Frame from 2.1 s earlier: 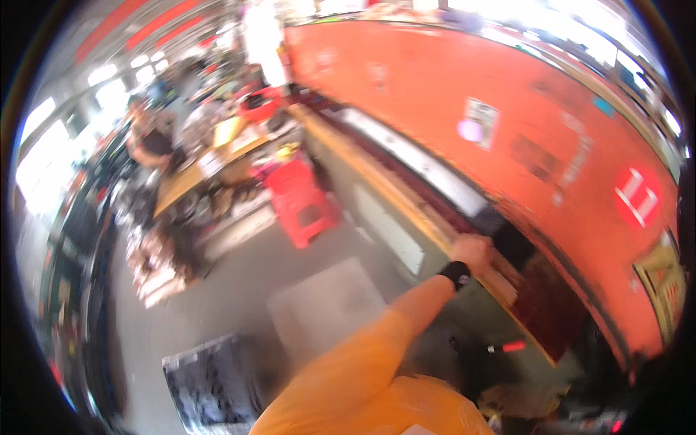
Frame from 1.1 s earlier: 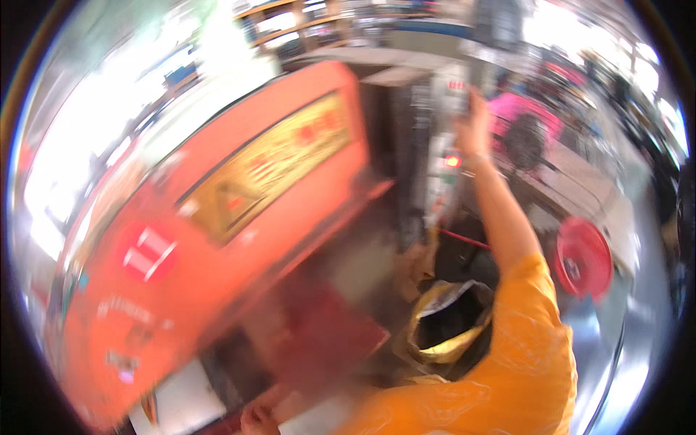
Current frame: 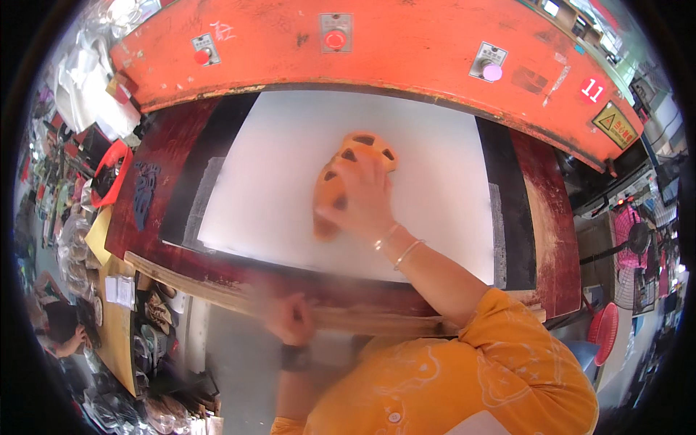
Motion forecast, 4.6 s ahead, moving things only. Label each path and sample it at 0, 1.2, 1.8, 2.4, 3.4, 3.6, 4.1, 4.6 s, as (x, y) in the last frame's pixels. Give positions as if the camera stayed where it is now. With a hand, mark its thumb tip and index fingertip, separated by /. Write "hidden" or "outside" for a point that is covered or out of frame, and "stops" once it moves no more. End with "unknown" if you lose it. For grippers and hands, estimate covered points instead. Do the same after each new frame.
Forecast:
orange cutting die: (350, 183) (374, 168) (514, 222) (516, 231) stops
dark blue leather sheet: hidden hidden hidden (537, 395) (545, 395) (531, 421) (438, 243) (356, 235)
red wooden sliding tray: (337, 296) (357, 301) stops
left hand: (300, 300)/(300, 298) (249, 285)/(253, 282) (287, 313)/(287, 307) (450, 358)/(458, 351) (549, 372)/(548, 367) (569, 410)/(576, 405) (258, 362)/(262, 340) (210, 184)/(213, 170)
right hand: (327, 209)/(338, 169) (348, 199)/(381, 171) (501, 250)/(514, 223) (511, 427)/(512, 430) outside outside (565, 337)/(572, 321) (518, 183)/(519, 171)

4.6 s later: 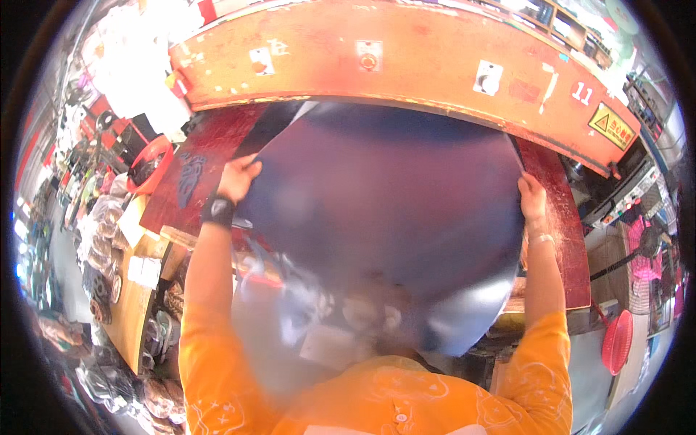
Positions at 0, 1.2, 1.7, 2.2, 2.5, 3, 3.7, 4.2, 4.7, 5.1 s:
orange cutting die: (523, 225) (523, 225) (525, 214) (524, 208) (544, 215) (561, 208) (413, 150) (409, 133) (425, 83) (425, 83)
dark blue leather sheet: (381, 223) (381, 208) (384, 194) stops
red wooden sliding tray: (196, 207) (196, 207) (196, 207) (196, 207) (196, 207) (196, 207) (196, 207) (196, 207) (380, 213) (391, 176)
left hand: (262, 166)/(264, 158) (268, 146)/(271, 138) (352, 217)/(360, 198) (374, 243)/(381, 221) (364, 236)/(374, 218) (526, 258)/(524, 252) (370, 232)/(381, 223) (375, 223)/(384, 212) (375, 211)/(378, 204) (376, 172)/(378, 166)
right hand: (520, 179)/(521, 171) (486, 209)/(499, 205) (519, 240)/(544, 221) (512, 232)/(528, 209) (569, 228)/(548, 214) (574, 259)/(555, 226) (412, 192)/(427, 165) (419, 189)/(433, 166) (470, 162)/(476, 154) (491, 103)/(488, 113)

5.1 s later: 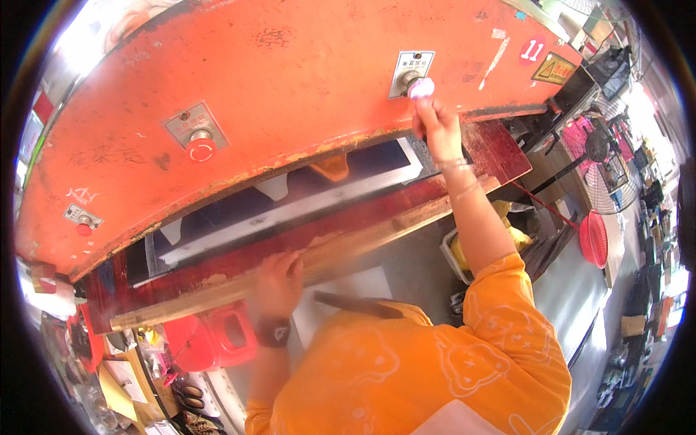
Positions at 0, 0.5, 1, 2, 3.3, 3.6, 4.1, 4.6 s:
orange cutting die: (331, 165) (331, 165) (331, 165) (455, 233) (473, 227) stops
dark blue leather sheet: (277, 194) (277, 194) (277, 194) (277, 194) (332, 274) (338, 274) (349, 251) (319, 276)
red wooden sliding tray: (310, 241) (305, 228) (312, 245) (368, 348) stops
left hand: (296, 264)/(294, 255) (288, 247)/(288, 238) (296, 264)/(296, 257) (373, 316)/(342, 275) (394, 259)/(375, 269) (404, 264)/(383, 272) (352, 173)/(341, 189) (360, 273)/(349, 280)
right hand: (416, 102)/(414, 120) (395, 217)/(394, 199) (398, 240)/(400, 214) (467, 243)/(451, 200) (418, 252)/(414, 244) (391, 317)/(393, 306) (389, 319)/(399, 307) (401, 336)/(389, 309)

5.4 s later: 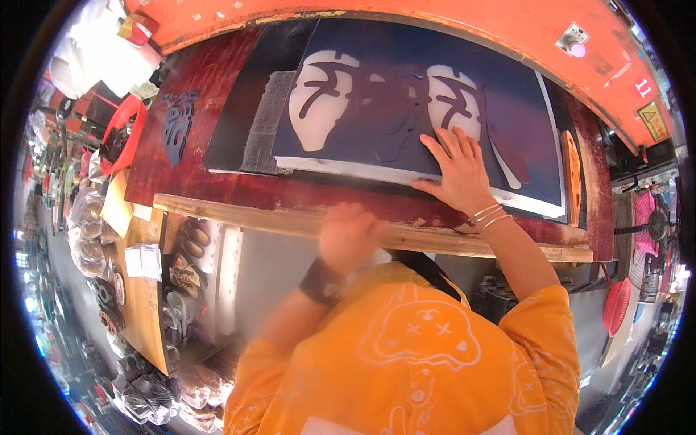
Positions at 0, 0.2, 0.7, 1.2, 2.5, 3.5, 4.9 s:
dark blue leather sheet: (424, 103) (418, 99) (420, 90) (435, 96) (448, 51) (467, 54) (467, 54)
white cutting board: (408, 177) (403, 173) (397, 147) (407, 149) (417, 53) (463, 73) (463, 73)
thin white backing sheet: hidden (392, 181) (390, 166) (396, 168) (394, 61) (454, 82) (454, 82)
left hand: (378, 224)/(371, 226) (379, 225)/(372, 226) (377, 224)/(371, 227) (377, 224)/(372, 224) (362, 245)/(365, 240) (456, 119)/(444, 109) (481, 174)/(468, 163)
right hand: (418, 183)/(426, 138) (418, 186)/(425, 136) (414, 178)/(417, 120) (402, 178)/(422, 130) (414, 73)/(423, 47) (471, 258)/(478, 247) (587, 301)/(586, 294)

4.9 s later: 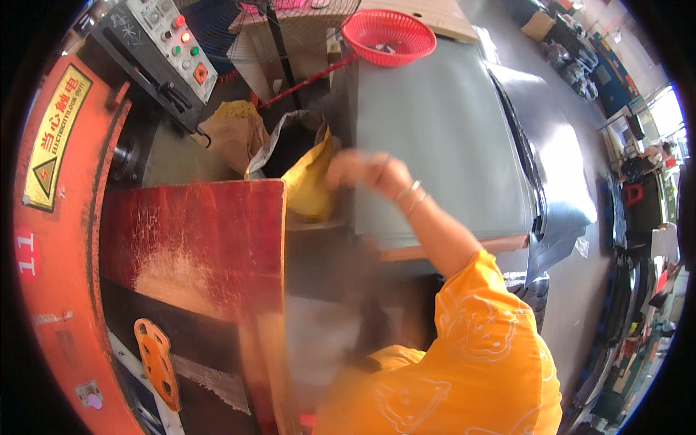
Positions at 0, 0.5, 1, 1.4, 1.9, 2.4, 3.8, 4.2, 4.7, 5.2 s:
orange cutting die: (157, 362) (157, 362) (157, 362) (157, 360) (177, 342) (171, 334) (196, 272) stops
black mat with taped ends: (217, 397) (217, 397) (217, 397) (217, 397) (217, 397) (236, 429) outside (252, 343) (427, 199) (427, 199)
right hand: (370, 161)/(359, 161) (291, 185)/(281, 180) (205, 398)/(174, 383) (176, 384)/(154, 363) (230, 355)/(205, 359) (199, 349)/(171, 320) (208, 380)/(205, 355) (468, 218)/(463, 206) (500, 156)/(498, 142) (182, 357)/(172, 336)

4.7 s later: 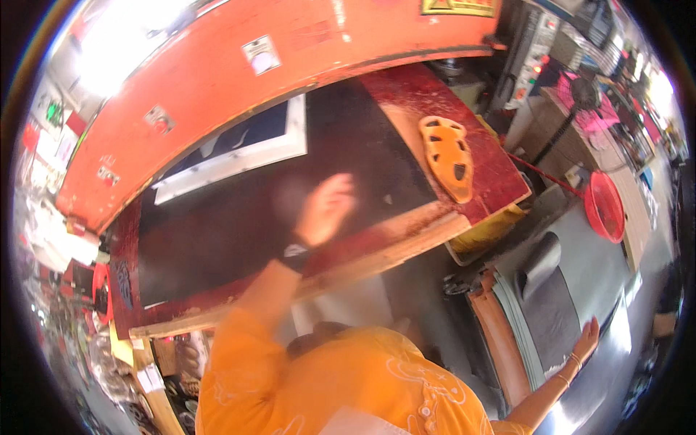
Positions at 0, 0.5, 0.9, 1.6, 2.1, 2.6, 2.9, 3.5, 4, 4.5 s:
dark blue leather sheet: (234, 139) (234, 139) (234, 139) (219, 171) (218, 206) (218, 212) (216, 210) (212, 208) (195, 211) (206, 170)
white cutting board: (234, 156) (234, 156) (234, 156) (235, 204) (235, 251) (235, 255) (235, 253) (233, 256) (215, 254) (220, 197)
thin white backing sheet: (237, 166) (237, 166) (236, 174) (241, 221) (246, 268) (246, 270) (246, 268) (246, 271) (227, 267) (227, 267)
left hand: (343, 204)/(342, 181) (160, 215)/(155, 213) (167, 196)/(163, 196) (162, 250)/(159, 248) (171, 297)/(165, 289) (173, 299)/(169, 294) (173, 291)/(170, 284) (171, 294)/(169, 287) (252, 308)/(247, 292) (255, 315)/(252, 302)
right hand: (587, 326)/(593, 319) (344, 160)/(359, 148) (324, 144)/(340, 137) (343, 186)/(356, 175) (371, 221)/(382, 206) (378, 215)/(388, 202) (381, 212)/(391, 198) (376, 221)/(386, 204) (236, 253)/(220, 228) (236, 192)/(226, 172)

